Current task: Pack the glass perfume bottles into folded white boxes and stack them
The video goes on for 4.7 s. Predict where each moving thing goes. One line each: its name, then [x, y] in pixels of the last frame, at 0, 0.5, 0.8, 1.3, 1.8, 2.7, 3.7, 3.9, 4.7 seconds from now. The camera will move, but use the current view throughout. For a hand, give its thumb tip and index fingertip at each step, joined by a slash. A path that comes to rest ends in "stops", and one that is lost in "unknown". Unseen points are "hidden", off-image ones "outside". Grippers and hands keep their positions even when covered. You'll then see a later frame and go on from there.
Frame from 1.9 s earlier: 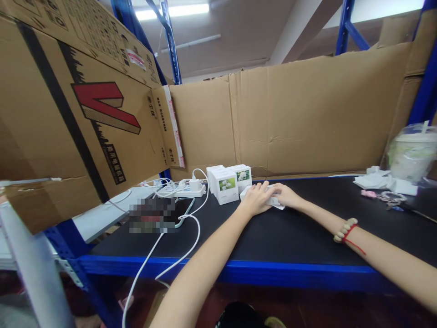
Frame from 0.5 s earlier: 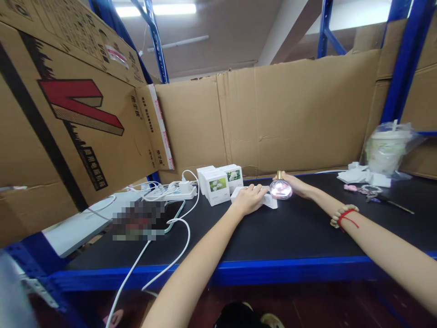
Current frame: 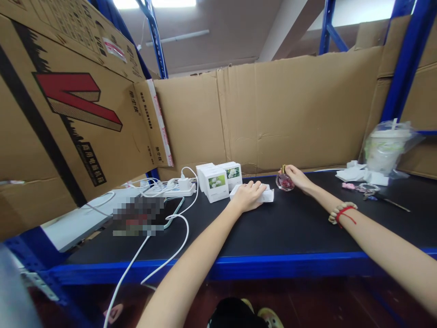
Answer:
gold perfume cap: [283, 169] [284, 169] [285, 167] [288, 167] [290, 167] stops
open white perfume box: [253, 193] [253, 193] [254, 192] [254, 192] [261, 187] stops
left hand: [262, 201]/[263, 190] [260, 200]/[262, 190] [260, 199]/[262, 189] [261, 200]/[262, 190] [264, 192]/[267, 191] [265, 197]/[268, 189] [264, 194]/[266, 188] [262, 191]/[267, 184] [263, 195]/[269, 188]
right hand: [280, 164]/[280, 172] [275, 174]/[281, 171] [279, 172]/[281, 169] [280, 172]/[283, 167] [285, 170]/[283, 165] [284, 171]/[287, 171] [285, 170]/[289, 172] [287, 171]/[288, 170] [285, 169]/[289, 167]

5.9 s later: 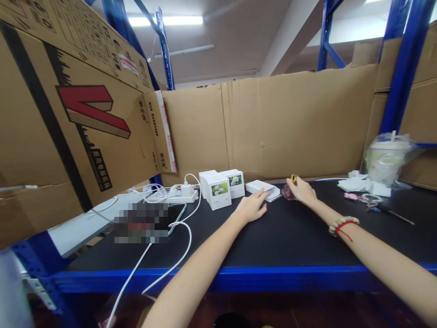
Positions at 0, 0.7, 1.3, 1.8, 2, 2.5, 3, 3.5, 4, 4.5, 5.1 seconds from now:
round pink glass perfume bottle: [290, 191] [268, 204] stops
gold perfume cap: [294, 179] [270, 187] [269, 184] [274, 180] [274, 179] [299, 192] [304, 189] [300, 189] stops
right hand: [285, 181]/[287, 186] [258, 186]/[269, 192] [259, 181]/[260, 182] [261, 177]/[266, 177] [262, 177]/[266, 176] [291, 190]/[293, 189] [297, 191]/[295, 185] [284, 172]/[283, 175] [268, 188]/[262, 184] [289, 193]/[289, 192] [297, 193]/[294, 192]

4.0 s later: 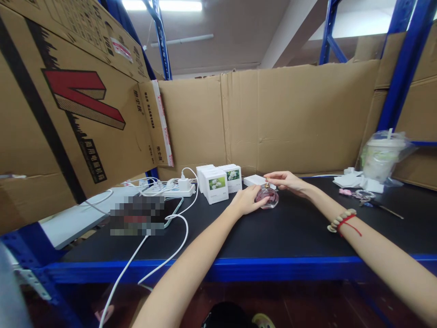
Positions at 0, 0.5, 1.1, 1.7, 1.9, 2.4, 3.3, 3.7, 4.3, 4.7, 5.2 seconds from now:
round pink glass perfume bottle: [268, 198] [267, 199] [264, 197] [267, 196] [267, 194] [267, 192] [280, 188] [295, 184] [289, 182] stops
left hand: [268, 199]/[261, 196] [266, 198]/[262, 196] [265, 199]/[261, 195] [268, 202]/[261, 189] [268, 203]/[259, 187] [257, 190]/[258, 185] [250, 196]/[257, 196] [251, 196]/[256, 197] [253, 197]/[256, 197] [253, 197]/[257, 196] [253, 198]/[259, 192]
right hand: [266, 182]/[260, 179] [286, 188]/[287, 187] [294, 188]/[291, 187] [281, 172]/[280, 176] [265, 174]/[264, 179] [257, 184]/[258, 185] [268, 193]/[270, 187] [284, 187]/[290, 184] [290, 177]/[289, 172] [264, 193]/[263, 194] [277, 195]/[272, 193]

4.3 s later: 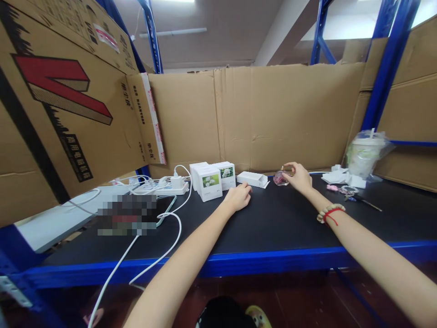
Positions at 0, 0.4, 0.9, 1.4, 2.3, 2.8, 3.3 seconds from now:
open white perfume box: [253, 179] [252, 179] [255, 183] [254, 182] [257, 182] [259, 183] [263, 183]
folded white cardboard insert: hidden hidden [265, 185] [260, 184] [286, 142] [305, 176] [304, 182]
left hand: [246, 194]/[250, 194] [247, 194]/[251, 193] [247, 195]/[253, 189] [247, 194]/[254, 189] [247, 195]/[256, 187] [249, 197]/[254, 192] [249, 195]/[254, 193]
right hand: [282, 174]/[281, 169] [258, 190]/[256, 191] [270, 192]/[265, 190] [263, 182]/[261, 185] [307, 149]/[304, 147] [308, 172]/[307, 173] [313, 174]/[305, 171]

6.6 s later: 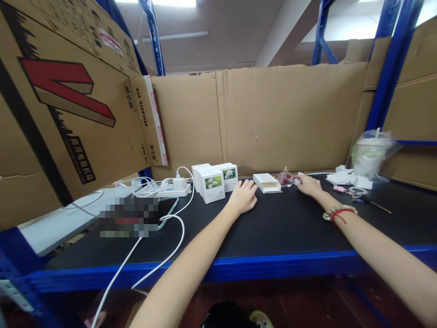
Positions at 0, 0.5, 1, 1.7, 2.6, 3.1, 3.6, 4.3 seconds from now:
round pink glass perfume bottle: [285, 179] [287, 180] [285, 184] [277, 185] [275, 185] [278, 183] [282, 179] [284, 177]
folded white cardboard insert: [298, 181] [312, 175] stops
left hand: [253, 195]/[254, 192] [248, 193]/[250, 191] [247, 193]/[250, 191] [248, 193]/[250, 192] [246, 191]/[250, 192] [249, 192]/[252, 195] [258, 198]/[262, 191] [267, 202]/[275, 192]
right hand: [297, 185]/[289, 179] [284, 180]/[285, 179] [285, 181]/[285, 184] [279, 175]/[275, 171] [281, 184]/[279, 183] [275, 180]/[274, 177] [280, 180]/[278, 175] [291, 186]/[289, 179]

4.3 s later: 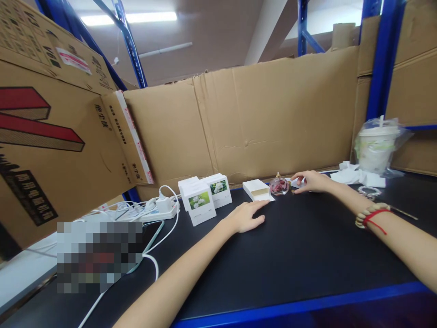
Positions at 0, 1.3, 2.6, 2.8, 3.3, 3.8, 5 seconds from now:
white perfume box with dark green flower picture: [219, 190] [220, 189] [227, 192] [227, 193] [237, 193] [239, 195] [240, 198]
left hand: [264, 218]/[272, 204] [225, 197]/[220, 178] [234, 200]/[241, 186] [234, 199]/[242, 185] [232, 200]/[243, 186] [237, 200]/[238, 185] [234, 202]/[239, 192]
right hand: [292, 193]/[288, 183] [275, 180]/[282, 187] [256, 193]/[252, 194] [239, 200]/[233, 180] [242, 189]/[239, 184] [253, 183]/[245, 187] [252, 191]/[245, 190]

